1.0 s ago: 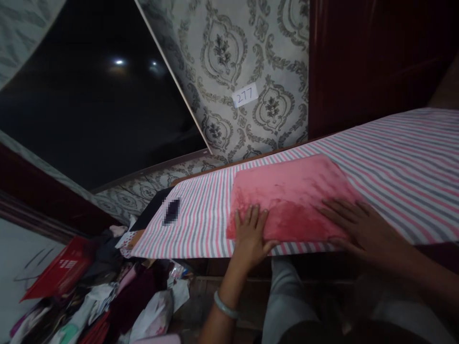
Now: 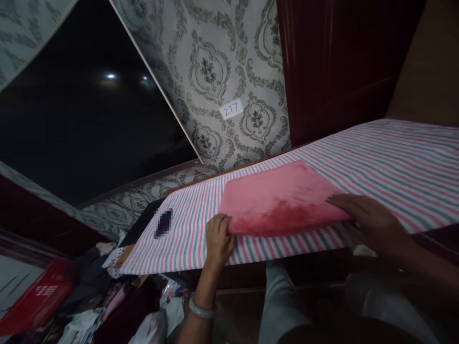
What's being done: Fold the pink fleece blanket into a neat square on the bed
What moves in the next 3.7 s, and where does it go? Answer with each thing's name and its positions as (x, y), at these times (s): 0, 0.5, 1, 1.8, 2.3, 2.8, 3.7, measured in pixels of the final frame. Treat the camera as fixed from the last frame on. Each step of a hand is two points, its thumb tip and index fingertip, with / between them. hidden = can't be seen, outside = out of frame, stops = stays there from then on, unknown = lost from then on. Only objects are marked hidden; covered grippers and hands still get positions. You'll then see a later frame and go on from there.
pink fleece blanket: (278, 201) (275, 182) (276, 204) (275, 168) (279, 214) (277, 214) (274, 215)
left hand: (228, 230)/(231, 218) (198, 156)/(195, 147) (226, 169)/(226, 169) (188, 145)/(183, 142) (232, 182)/(226, 184) (247, 174)/(239, 167) (262, 186)/(252, 179)
right hand: (343, 213)/(327, 200) (314, 119)/(318, 105) (288, 153)/(292, 153) (312, 91)/(314, 79) (290, 163)/(293, 166) (269, 168)/(269, 160) (267, 183)/(267, 174)

